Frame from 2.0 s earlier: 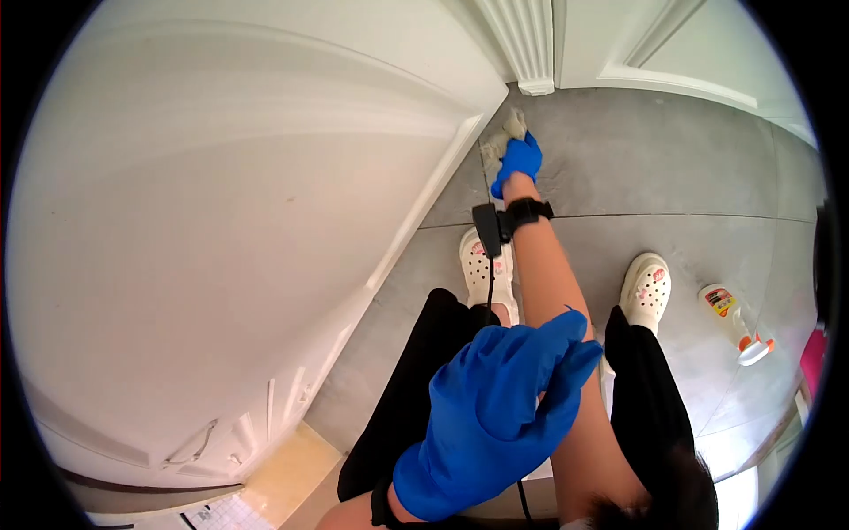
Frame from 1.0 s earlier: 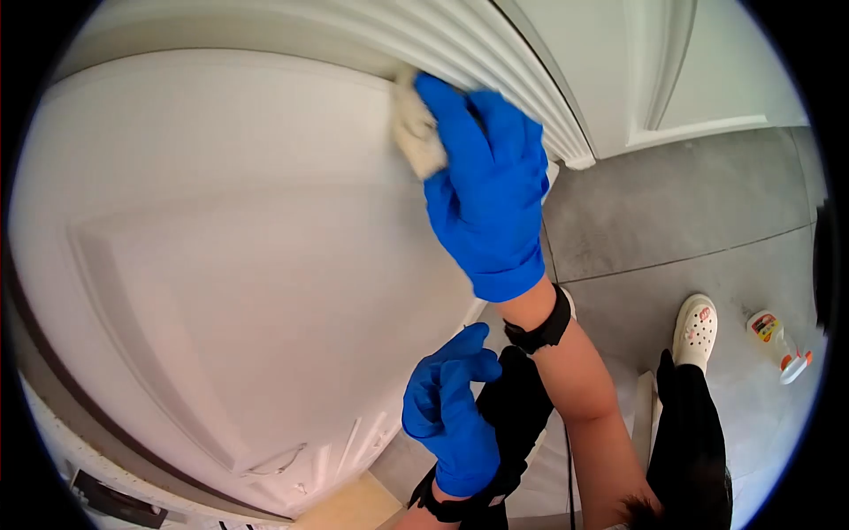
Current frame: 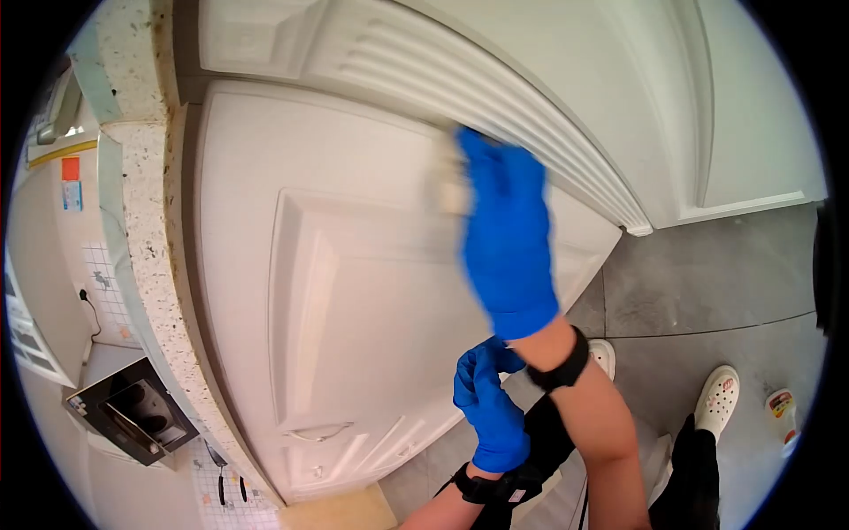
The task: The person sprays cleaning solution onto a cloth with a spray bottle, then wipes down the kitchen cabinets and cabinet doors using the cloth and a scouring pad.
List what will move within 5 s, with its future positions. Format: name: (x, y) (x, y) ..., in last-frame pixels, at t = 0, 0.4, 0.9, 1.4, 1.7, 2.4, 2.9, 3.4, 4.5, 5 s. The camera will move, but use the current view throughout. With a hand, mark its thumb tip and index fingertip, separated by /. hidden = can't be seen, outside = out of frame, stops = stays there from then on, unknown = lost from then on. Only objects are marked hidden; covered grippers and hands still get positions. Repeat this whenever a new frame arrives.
off-white cleaning cloth: (451, 175) (420, 168) (245, 132) (211, 152) (368, 131) (443, 147) (467, 150) (280, 142) (449, 157) (410, 130)
left hand: (489, 357)/(499, 349) (441, 356)/(453, 339) (484, 373)/(495, 364) (452, 370)/(462, 365) (432, 376)/(452, 368) (432, 375)/(455, 360) (408, 371)/(425, 358) (413, 364)/(425, 355) (429, 376)/(445, 364) (436, 379)/(458, 368)
right hand: (477, 188)/(468, 131) (458, 162)/(439, 123) (264, 122)/(263, 94) (237, 153)/(173, 103) (402, 163)/(358, 103) (463, 178)/(443, 128) (478, 172)/(469, 132) (245, 127)/(270, 84) (452, 154)/(425, 111) (425, 157)/(396, 108)

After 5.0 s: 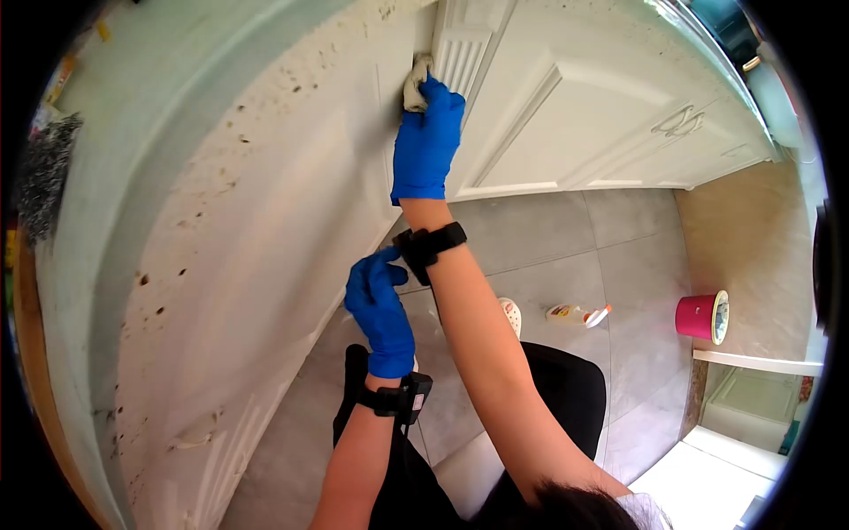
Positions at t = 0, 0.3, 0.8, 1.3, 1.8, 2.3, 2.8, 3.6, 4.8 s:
off-white cleaning cloth: (417, 83) (421, 55) (419, 77) (411, 110) (412, 169) (411, 179) (413, 167) (409, 175) (405, 207)
left hand: (381, 264)/(395, 251) (369, 267)/(381, 252) (366, 263)/(382, 249) (361, 264)/(367, 257) (385, 264)/(393, 257) (401, 257)/(411, 253) (396, 260)/(404, 250) (382, 253)/(389, 251) (453, 235)/(453, 238)
right hand: (410, 101)/(423, 69) (419, 74)/(423, 61) (422, 94)/(429, 74) (420, 132)/(429, 100) (411, 172)/(418, 158) (413, 183)/(415, 168) (407, 171)/(418, 153) (404, 191)/(417, 173) (406, 217)/(412, 198)

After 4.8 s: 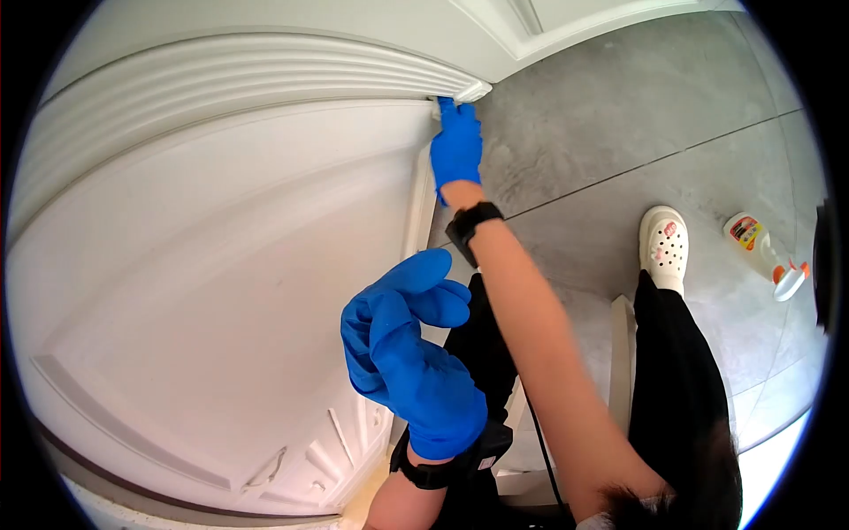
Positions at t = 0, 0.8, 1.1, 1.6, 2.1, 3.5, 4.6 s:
off-white cleaning cloth: (436, 111) (445, 111) (468, 158) (436, 122) (441, 107) (418, 99) (229, 131)
left hand: (376, 303)/(419, 267) (326, 342)/(375, 289) (312, 382)/(346, 331) (315, 389)/(361, 347) (324, 397)/(364, 360) (350, 333)/(376, 322) (339, 335)/(355, 322)
right hand: (447, 125)/(440, 92) (458, 125)/(449, 92) (469, 143)/(466, 132) (434, 141)/(443, 112) (439, 112)/(441, 105) (421, 97)/(421, 83) (244, 130)/(209, 106)

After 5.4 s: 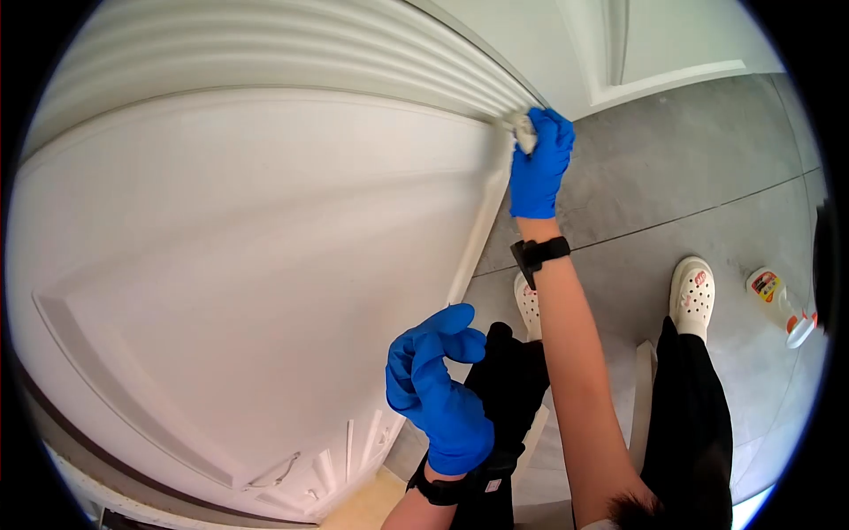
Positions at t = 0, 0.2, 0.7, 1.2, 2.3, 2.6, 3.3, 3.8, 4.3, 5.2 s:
off-white cleaning cloth: (521, 130) (544, 126) (541, 139) (540, 138) (539, 140) (542, 135) (560, 136) (567, 136) (523, 150) (501, 129)
left hand: (424, 339)/(450, 323) (426, 328)/(455, 311) (457, 292)/(484, 280) (464, 296)/(492, 282) (494, 281)/(518, 265) (489, 284)/(515, 267) (511, 279)/(529, 268) (494, 278)/(513, 269) (545, 274)/(554, 267) (542, 257)/(553, 253)
right hand: (521, 124)/(527, 109) (535, 121)/(549, 102) (544, 128)/(544, 125) (533, 135)/(540, 124) (533, 139)/(546, 133) (540, 132)/(548, 136) (568, 141)/(570, 130) (571, 133)/(570, 128) (548, 130)/(540, 125) (546, 110)/(536, 102)

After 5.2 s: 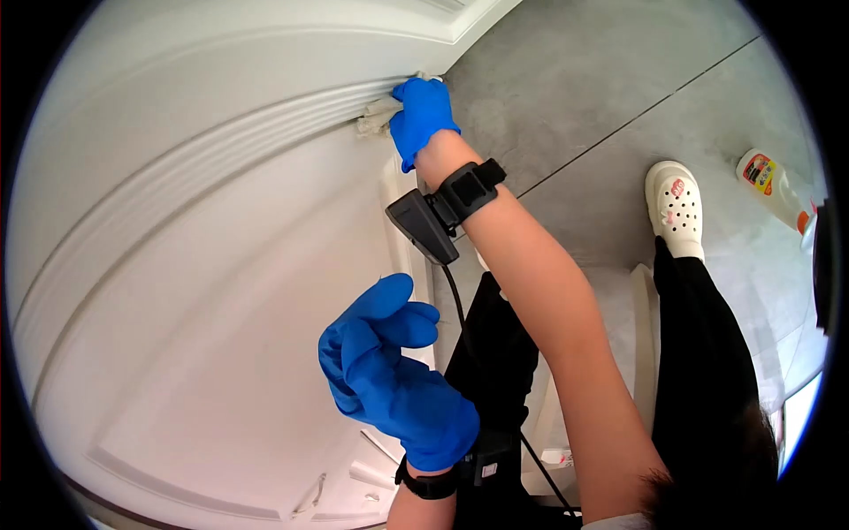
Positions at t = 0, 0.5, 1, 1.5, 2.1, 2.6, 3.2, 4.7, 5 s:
off-white cleaning cloth: (379, 117) (446, 128) (415, 107) (430, 126) (427, 109) (425, 124) (409, 124) (407, 118) (402, 120)
left hand: (346, 326)/(384, 295) (356, 348)/(397, 301) (411, 331)/(457, 272) (393, 260)/(422, 220) (346, 296)/(381, 259) (336, 292)/(370, 264) (350, 288)/(386, 257) (343, 281)/(381, 259) (356, 290)/(395, 252)
right hand: (415, 75)/(407, 69) (448, 108)/(451, 88) (428, 125)/(437, 81) (440, 143)/(447, 102) (421, 102)/(438, 90) (426, 109)/(431, 104) (418, 99)/(427, 94) (412, 95)/(414, 89) (405, 96)/(410, 89)

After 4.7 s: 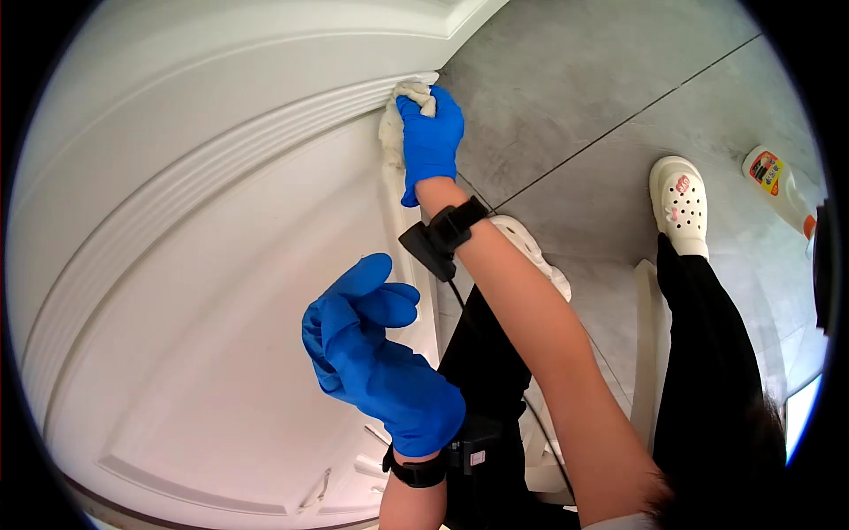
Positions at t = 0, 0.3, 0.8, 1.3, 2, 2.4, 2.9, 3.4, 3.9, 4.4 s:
off-white cleaning cloth: (399, 117) (394, 119) (391, 138) (404, 108) (349, 154) (412, 120) (430, 98) (425, 94) (429, 102) (433, 101)
left hand: (331, 304)/(370, 277) (343, 315)/(383, 272) (331, 301)/(371, 261) (340, 306)/(382, 270) (338, 304)/(376, 261) (337, 306)/(377, 275) (347, 302)/(396, 270) unknown
right hand: (404, 93)/(407, 87) (396, 94)/(402, 87) (386, 119)/(394, 108) (401, 85)/(410, 80) (363, 168)/(339, 139) (410, 114)/(408, 103) (449, 55)/(434, 52) (435, 92)/(427, 72) (432, 90)/(425, 75) (432, 92)/(433, 78)

